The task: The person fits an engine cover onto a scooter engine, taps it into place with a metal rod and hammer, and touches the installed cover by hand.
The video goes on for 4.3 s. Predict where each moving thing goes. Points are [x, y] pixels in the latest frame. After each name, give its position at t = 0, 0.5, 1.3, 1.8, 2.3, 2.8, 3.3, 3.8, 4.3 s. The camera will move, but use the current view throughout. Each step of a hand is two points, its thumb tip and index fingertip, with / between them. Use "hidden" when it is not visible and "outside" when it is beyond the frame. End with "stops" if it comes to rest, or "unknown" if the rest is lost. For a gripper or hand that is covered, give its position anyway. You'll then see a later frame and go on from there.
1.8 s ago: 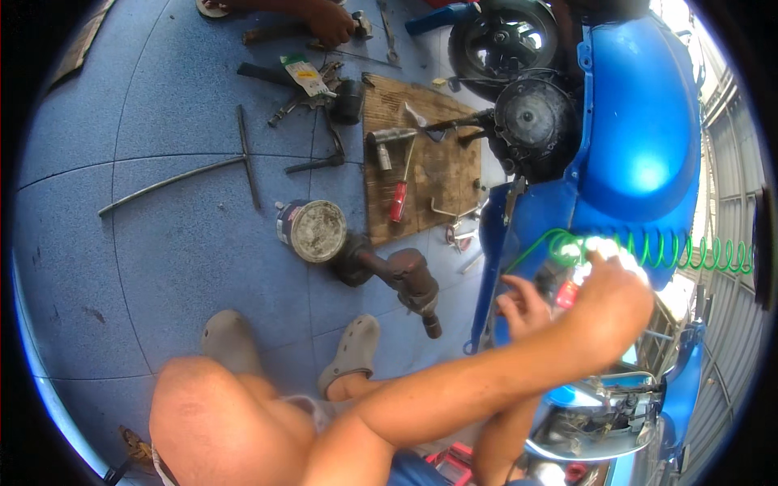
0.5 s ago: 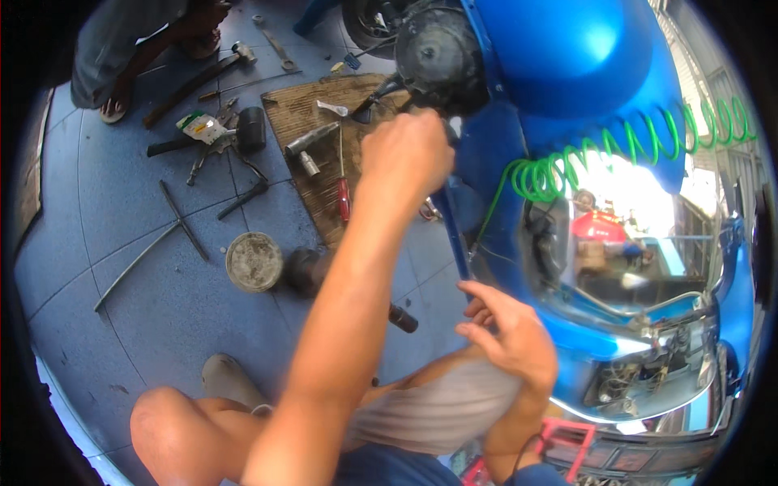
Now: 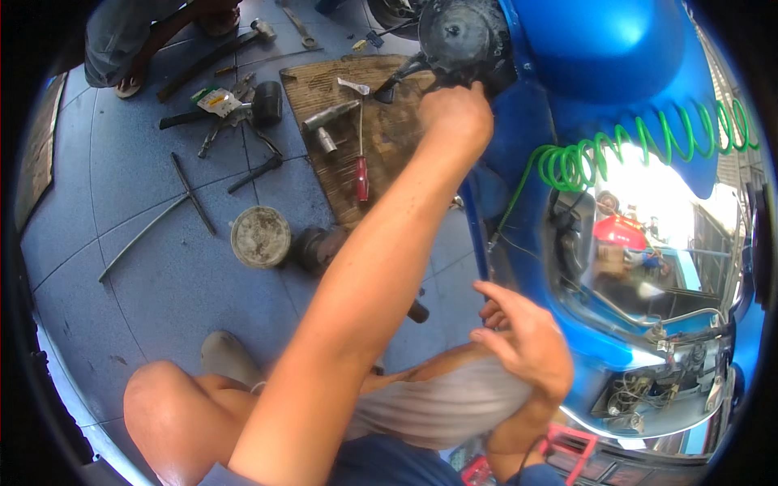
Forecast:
left hand: [478, 127]/[473, 80] [467, 139]/[447, 86] [468, 159]/[448, 96] [473, 161]/[442, 104] [475, 161]/[442, 107] [473, 161]/[441, 106] [472, 160]/[440, 109] [476, 160]/[445, 107] [479, 165]/[449, 113]
right hand: [470, 338]/[479, 284] [455, 372]/[458, 311] [481, 328]/[488, 277] [470, 307]/[477, 263] [469, 305]/[475, 261] [472, 310]/[479, 267] [472, 313]/[479, 268] [473, 296]/[480, 255] [473, 238]/[488, 201]

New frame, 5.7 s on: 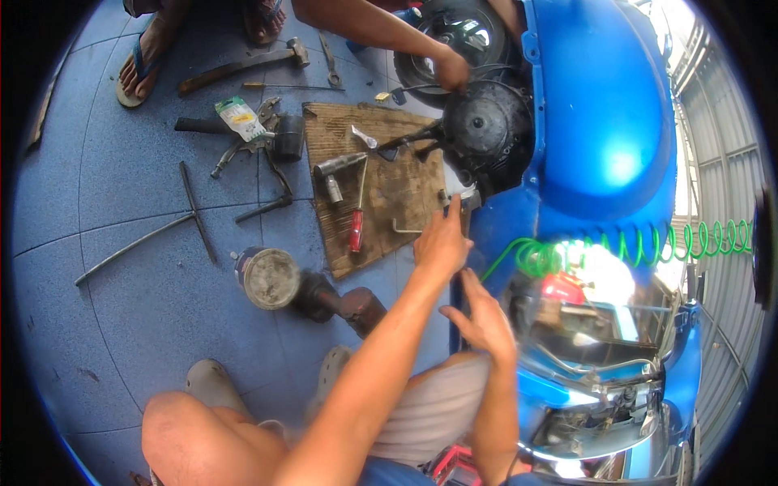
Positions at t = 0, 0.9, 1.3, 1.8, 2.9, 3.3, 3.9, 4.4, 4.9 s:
left hand: [469, 246]/[453, 195] [468, 246]/[451, 195] [467, 245]/[449, 196] [468, 245]/[450, 198] [464, 244]/[447, 196] [461, 242]/[446, 194] stops
right hand: [444, 311]/[468, 271] [443, 312]/[468, 273] [442, 311]/[467, 272] [442, 311]/[468, 272] [440, 320]/[466, 273] [445, 325]/[462, 272] [461, 338]/[468, 293] [462, 334]/[466, 289] [456, 327]/[464, 287]

